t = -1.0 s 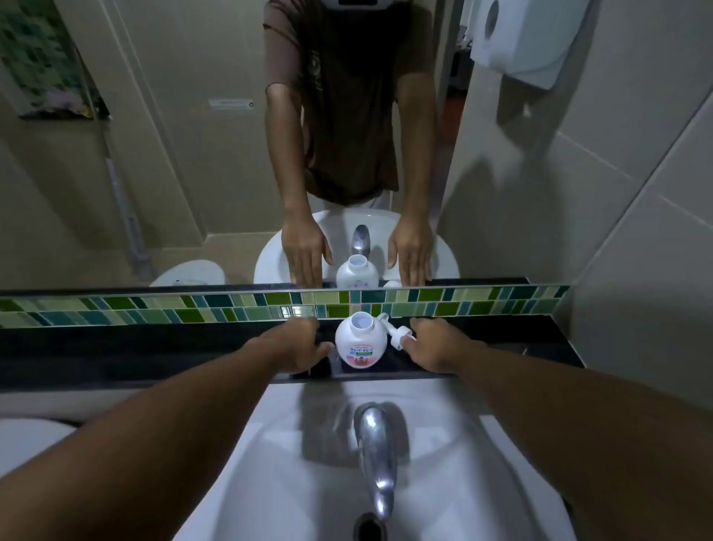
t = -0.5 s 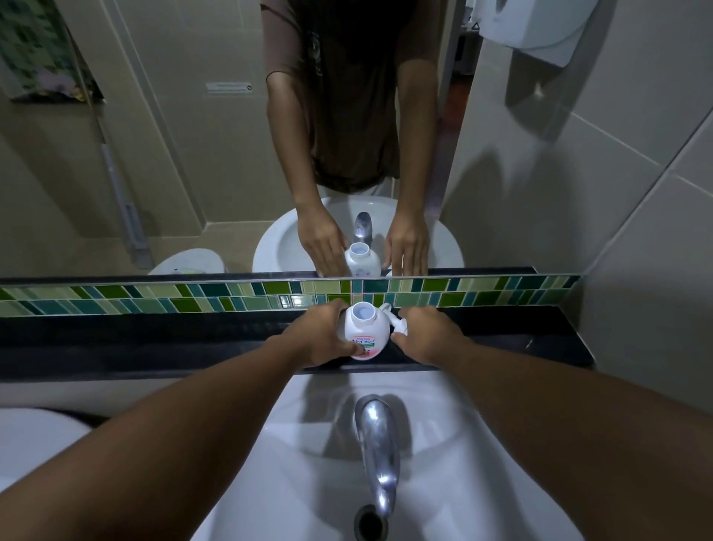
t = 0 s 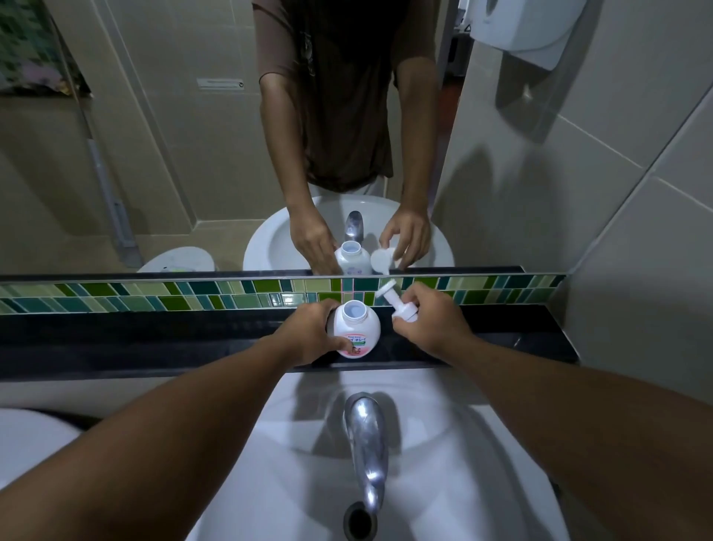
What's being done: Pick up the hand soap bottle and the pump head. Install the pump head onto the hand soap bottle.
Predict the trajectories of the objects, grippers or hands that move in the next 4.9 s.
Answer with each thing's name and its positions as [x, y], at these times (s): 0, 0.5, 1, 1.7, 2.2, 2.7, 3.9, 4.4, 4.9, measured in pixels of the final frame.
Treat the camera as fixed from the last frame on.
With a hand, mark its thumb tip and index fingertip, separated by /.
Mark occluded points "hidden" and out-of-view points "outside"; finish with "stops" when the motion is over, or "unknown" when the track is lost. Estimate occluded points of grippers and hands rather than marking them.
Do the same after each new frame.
white pump head: [399, 303] [376, 245] [354, 292] [355, 297] stops
right hand: [398, 322]/[410, 311] [364, 273]/[370, 249] [344, 316]/[356, 292] [344, 322]/[359, 301] [337, 329]/[369, 308] [337, 327]/[367, 301] [352, 318]/[355, 302] [346, 319]/[358, 301] [341, 314]/[359, 299]

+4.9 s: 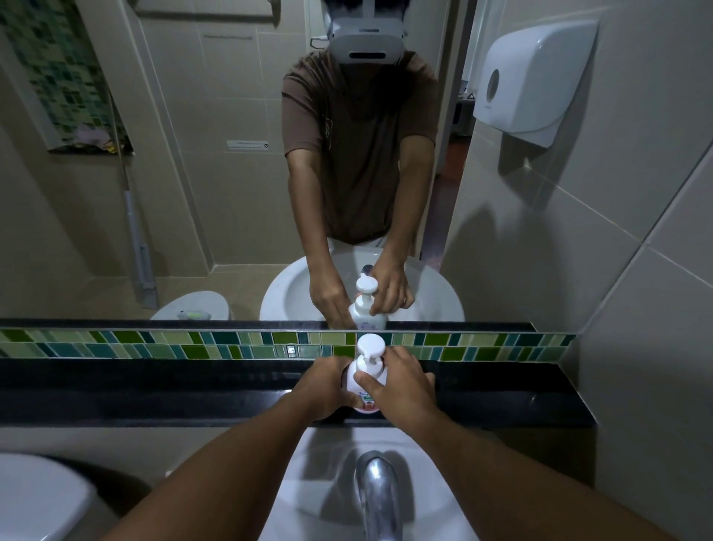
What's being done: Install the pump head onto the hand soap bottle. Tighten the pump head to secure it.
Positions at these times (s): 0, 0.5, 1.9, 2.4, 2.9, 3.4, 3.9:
right hand: [356, 369]/[373, 354] [349, 360]/[371, 345] [362, 353]/[370, 337] [363, 352]/[368, 336] [368, 368]/[377, 322] [361, 356]/[369, 321] [364, 365]/[381, 316]

